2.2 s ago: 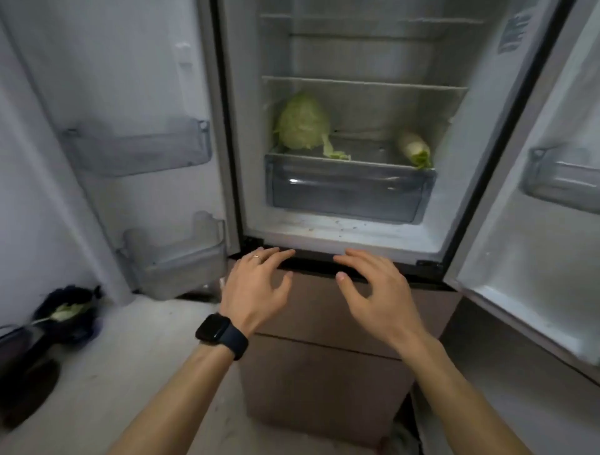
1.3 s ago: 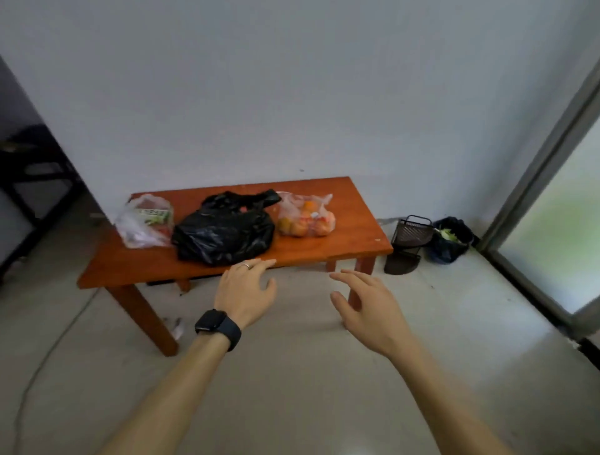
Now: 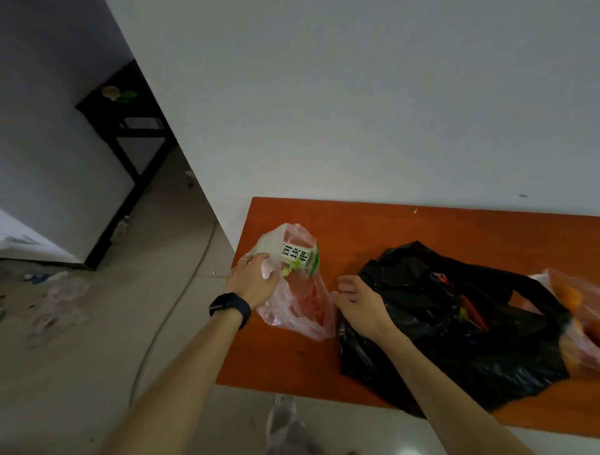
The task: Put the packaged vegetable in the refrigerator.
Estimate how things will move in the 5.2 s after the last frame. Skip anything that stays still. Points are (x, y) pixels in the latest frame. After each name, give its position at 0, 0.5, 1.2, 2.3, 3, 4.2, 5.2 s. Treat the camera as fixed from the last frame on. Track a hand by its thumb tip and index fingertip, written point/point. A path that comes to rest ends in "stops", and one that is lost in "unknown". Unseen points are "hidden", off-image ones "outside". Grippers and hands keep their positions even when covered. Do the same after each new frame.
green and white food packet: (296, 255) (295, 252) (321, 227) (373, 209) outside hidden hidden
translucent pinkish plastic bag: (293, 289) (291, 294) (323, 288) (301, 296) stops
left hand: (277, 271)/(269, 254) (283, 248)/(272, 229) (286, 214)/(294, 215) (343, 187)/(335, 181) outside unknown
right hand: (330, 289)/(338, 277) (311, 253)/(317, 259) (337, 212)/(337, 214) (428, 219)/(418, 220) unknown

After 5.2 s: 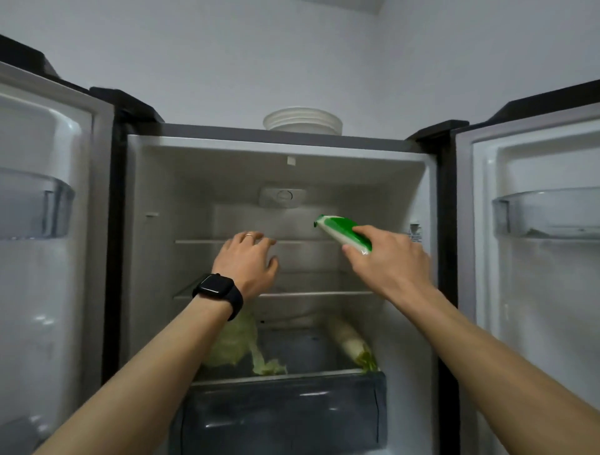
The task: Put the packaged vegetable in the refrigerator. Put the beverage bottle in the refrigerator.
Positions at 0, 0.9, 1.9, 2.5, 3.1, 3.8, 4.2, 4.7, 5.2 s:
green and white food packet: (347, 235) (327, 236) (355, 236) stops
left hand: (276, 257)/(274, 238) (289, 241)/(285, 242) outside unknown
right hand: (345, 243)/(351, 225) (327, 220)/(338, 226) outside unknown

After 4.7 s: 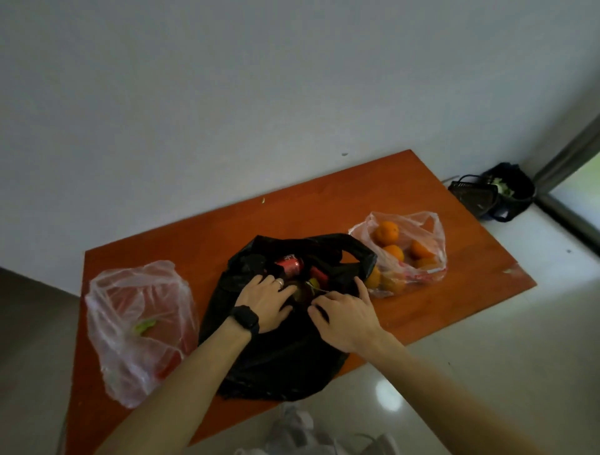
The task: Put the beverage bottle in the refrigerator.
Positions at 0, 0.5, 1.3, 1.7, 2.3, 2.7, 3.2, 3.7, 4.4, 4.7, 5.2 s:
black plastic bag: (286, 319) (291, 330) (292, 327) (282, 325) (279, 331) (271, 341) (289, 385) (289, 385) hidden hidden hidden
large orange juice bottle: hidden (271, 314) (287, 306) (282, 298) (281, 302) (276, 277) (382, 254) outside hidden hidden hidden
left hand: (291, 303)/(294, 282) (239, 356)/(212, 381) (294, 321)/(289, 286) (297, 326)/(291, 274) (289, 325)/(290, 271) (304, 280)/(277, 221) (421, 206)/(374, 150) outside unknown
right hand: (311, 303)/(311, 301) (318, 355)/(338, 326) (334, 326)/(328, 306) (320, 320)/(327, 293) (322, 332)/(339, 305) (326, 327)/(338, 302) (351, 325)/(432, 246) outside unknown

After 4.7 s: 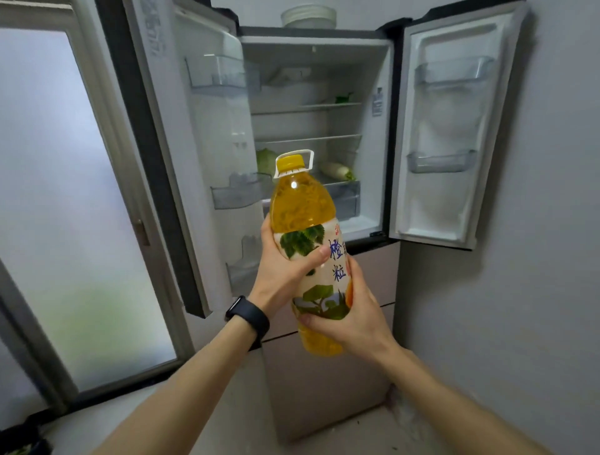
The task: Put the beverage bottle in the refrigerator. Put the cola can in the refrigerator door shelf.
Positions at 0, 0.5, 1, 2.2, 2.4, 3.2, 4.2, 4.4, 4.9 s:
large orange juice bottle: (310, 255) (369, 185) (377, 145) (347, 116) (343, 117) (338, 120) (361, 120) (361, 120) hidden
left hand: (331, 250)/(283, 212) (376, 202)/(345, 161) (366, 175)/(362, 134) (340, 121)/(335, 112) (352, 111)/(340, 113) (343, 115)/(334, 119) (340, 159)/(337, 150) (330, 192)/(324, 181) (249, 393)/(224, 379)
right hand: (300, 319)/(340, 252) (387, 179)/(384, 168) (386, 136)/(389, 132) (351, 119)/(358, 114) (354, 119)/(362, 112) (345, 133)/(352, 121) (358, 151)/(350, 143) (355, 178)/(344, 170) (289, 324)/(268, 322)

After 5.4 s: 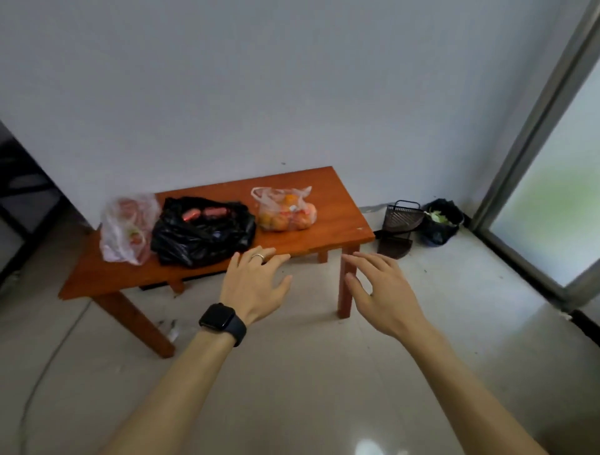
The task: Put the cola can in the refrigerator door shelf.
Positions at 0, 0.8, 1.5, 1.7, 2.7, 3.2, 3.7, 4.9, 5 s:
red cola can: (192, 215) (192, 215) (192, 208) (192, 207) (185, 204) (197, 212) (199, 198) (518, 179) (579, 186)
red cola can: (216, 213) (216, 213) (216, 213) (213, 212) (209, 205) (214, 215) (214, 201) (572, 236) outside
left hand: (290, 273)/(287, 252) (188, 208)/(188, 198) (190, 199)/(194, 194) (192, 209)/(191, 202) (186, 207)/(186, 198) (198, 217)/(199, 206) (202, 205)/(203, 193) (523, 203)/(556, 154) (585, 211)/outside
right hand: (349, 274)/(345, 255) (218, 208)/(217, 197) (206, 200)/(206, 194) (212, 209)/(213, 201) (203, 203)/(213, 194) (203, 218)/(214, 204) (202, 203)/(215, 190) (520, 236)/outside (592, 244)/outside

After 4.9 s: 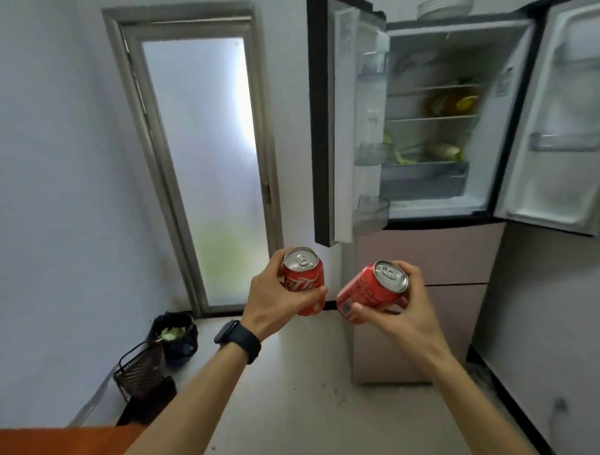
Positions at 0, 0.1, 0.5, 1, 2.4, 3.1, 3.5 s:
red cola can: (304, 281) (326, 261) (365, 197) (377, 180) (363, 206) (364, 202) (372, 199)
red cola can: (372, 292) (390, 268) (409, 199) (398, 176) (373, 199) (371, 199) (384, 192)
left hand: (323, 292)/(301, 253) (342, 272)/(322, 237) (380, 204)/(362, 181) (387, 190)/(367, 172) (366, 209)/(348, 194) (362, 203)/(351, 192) (362, 220)/(350, 211)
right hand: (355, 313)/(384, 268) (374, 287)/(401, 245) (397, 213)/(416, 184) (386, 191)/(396, 167) (372, 208)/(363, 186) (368, 203)/(366, 191) (379, 211)/(372, 205)

